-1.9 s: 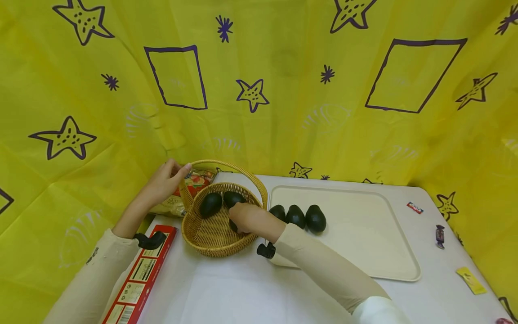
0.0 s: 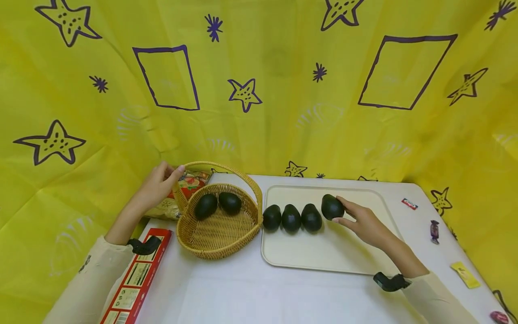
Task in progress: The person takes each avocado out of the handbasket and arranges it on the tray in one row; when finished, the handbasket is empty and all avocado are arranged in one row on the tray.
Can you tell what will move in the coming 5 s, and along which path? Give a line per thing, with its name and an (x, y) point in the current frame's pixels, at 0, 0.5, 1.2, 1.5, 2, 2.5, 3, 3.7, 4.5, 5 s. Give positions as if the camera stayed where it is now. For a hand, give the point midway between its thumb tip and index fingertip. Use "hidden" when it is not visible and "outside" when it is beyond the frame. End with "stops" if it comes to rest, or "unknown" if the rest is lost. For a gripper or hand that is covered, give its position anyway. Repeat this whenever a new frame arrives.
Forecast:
dark green avocado: (332, 207) (335, 218) stops
right hand: (340, 208) (341, 218) (338, 220) (339, 218) (306, 215) (250, 228) (227, 215) (228, 201) (231, 205) (231, 209)

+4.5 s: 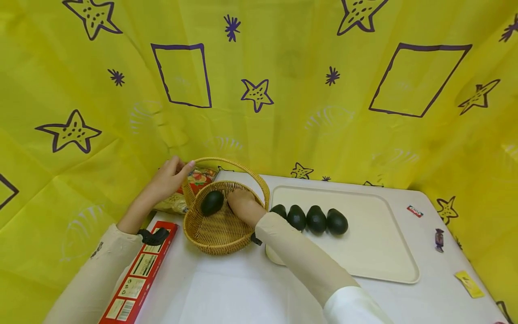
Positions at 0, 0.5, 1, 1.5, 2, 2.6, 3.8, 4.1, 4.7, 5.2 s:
dark green avocado: hidden hidden (231, 211) (227, 211) (244, 220) (335, 211) (360, 221) stops
right hand: (238, 203) (238, 208) (238, 216) (230, 211) (249, 221) (342, 214) (365, 223) (367, 225) (370, 221) (340, 212)

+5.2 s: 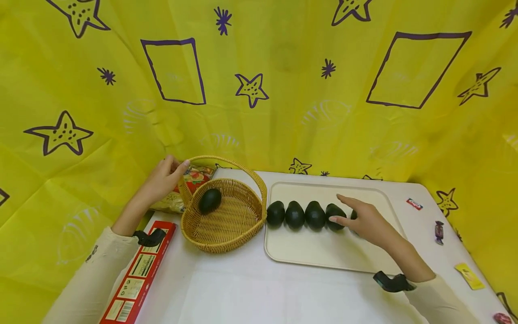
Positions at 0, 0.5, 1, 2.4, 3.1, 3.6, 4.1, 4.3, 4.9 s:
dark green avocado: (210, 201) (210, 201) (210, 201) (208, 201) (213, 200) (217, 200) (218, 203) (219, 205) (218, 207)
right hand: (338, 208) (269, 227) (220, 214) (218, 197) (215, 197) (223, 205) stops

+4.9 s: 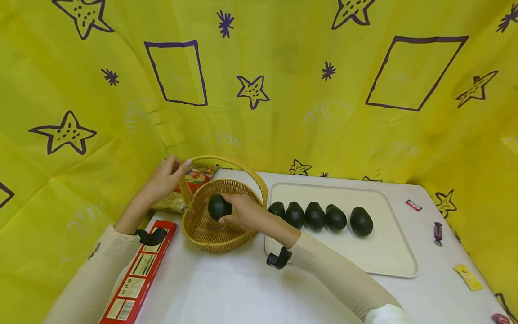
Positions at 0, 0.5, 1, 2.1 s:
dark green avocado: (219, 207) (257, 217) (354, 199) (385, 222)
right hand: (223, 208) (264, 216) (361, 202) (393, 223)

